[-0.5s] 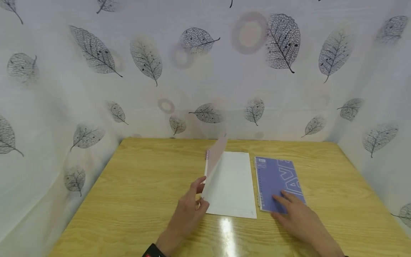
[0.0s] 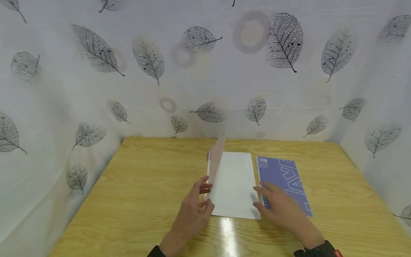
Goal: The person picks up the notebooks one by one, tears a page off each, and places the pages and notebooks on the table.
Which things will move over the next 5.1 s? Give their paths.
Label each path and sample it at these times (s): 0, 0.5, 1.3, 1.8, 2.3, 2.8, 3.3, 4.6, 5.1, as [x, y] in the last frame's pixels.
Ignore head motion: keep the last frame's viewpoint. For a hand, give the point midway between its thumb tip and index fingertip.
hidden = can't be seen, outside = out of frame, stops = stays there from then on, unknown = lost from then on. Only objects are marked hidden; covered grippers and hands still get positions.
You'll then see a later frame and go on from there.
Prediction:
pink spiral notebook: [228, 183] [222, 183] [207, 181] stops
left hand: [210, 190] [197, 188] [164, 187] [158, 198] [161, 202] [191, 186] [195, 187] [197, 186] unknown
right hand: [254, 197] [241, 198] [242, 201] [242, 199] [247, 190] [247, 190] [247, 190] [243, 191] [243, 187]

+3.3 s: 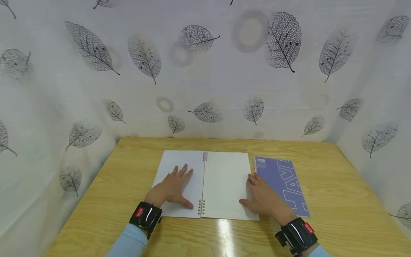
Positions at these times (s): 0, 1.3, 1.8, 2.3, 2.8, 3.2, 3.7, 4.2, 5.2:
right hand: [244, 191] [241, 192] [240, 188] [250, 165] [250, 151] [245, 151] [247, 155] [248, 157] [244, 167]

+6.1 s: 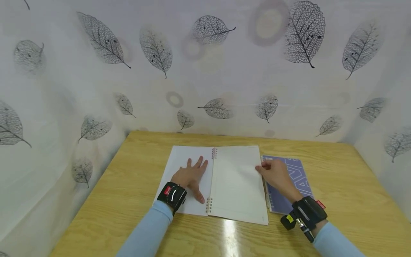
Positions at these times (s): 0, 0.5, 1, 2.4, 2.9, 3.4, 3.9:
white notebook page: [238, 183] [238, 184] [241, 185] [240, 180] [240, 178] [242, 183] [246, 189]
right hand: [257, 170] [259, 171] [267, 169] [258, 173] [263, 173] [267, 182] [270, 192]

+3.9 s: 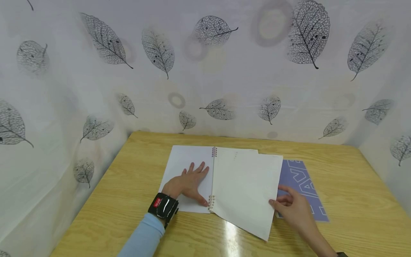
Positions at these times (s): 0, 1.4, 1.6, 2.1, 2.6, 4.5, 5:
white notebook page: [247, 191] [253, 196] [266, 197] [278, 196] [309, 198] hidden hidden
right hand: [272, 195] [279, 201] [290, 201] [306, 198] [343, 198] unknown

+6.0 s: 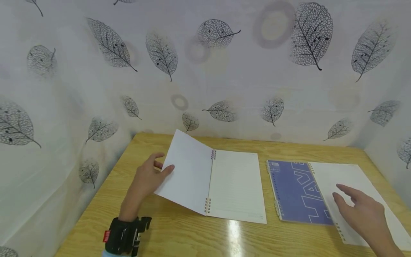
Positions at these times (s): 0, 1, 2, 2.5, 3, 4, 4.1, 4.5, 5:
pink spiral notebook: [211, 180] [230, 183] [237, 178] [239, 182] [238, 185] [213, 179] [209, 179] [204, 179] [203, 178]
purple spiral notebook: [297, 191] [297, 191] [297, 191] [297, 191] [297, 191] [294, 190] [288, 190] [260, 188] [257, 188]
left hand: [167, 161] [216, 176] [257, 204] [235, 214] [228, 217] [201, 205] [198, 204] [202, 199] [257, 216]
right hand: [339, 191] [279, 195] [264, 194] [265, 207] [263, 217] [286, 208] [280, 208] [254, 207] [258, 206]

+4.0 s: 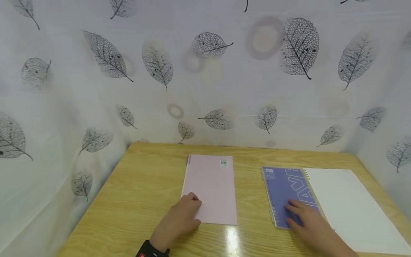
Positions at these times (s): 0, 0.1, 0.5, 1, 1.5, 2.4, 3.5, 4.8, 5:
pink spiral notebook: [210, 188] [206, 187] [201, 188] stops
purple spiral notebook: [291, 197] [285, 197] [257, 196] [254, 196] [261, 197] [265, 198] [285, 197] [264, 199] [265, 201]
left hand: [198, 215] [195, 215] [199, 209] [255, 224] [261, 221] [244, 201] [227, 210] [252, 197] [258, 200]
right hand: [284, 215] [278, 215] [252, 216] [256, 214] [285, 196] [281, 217] [299, 186] [299, 202] [298, 204]

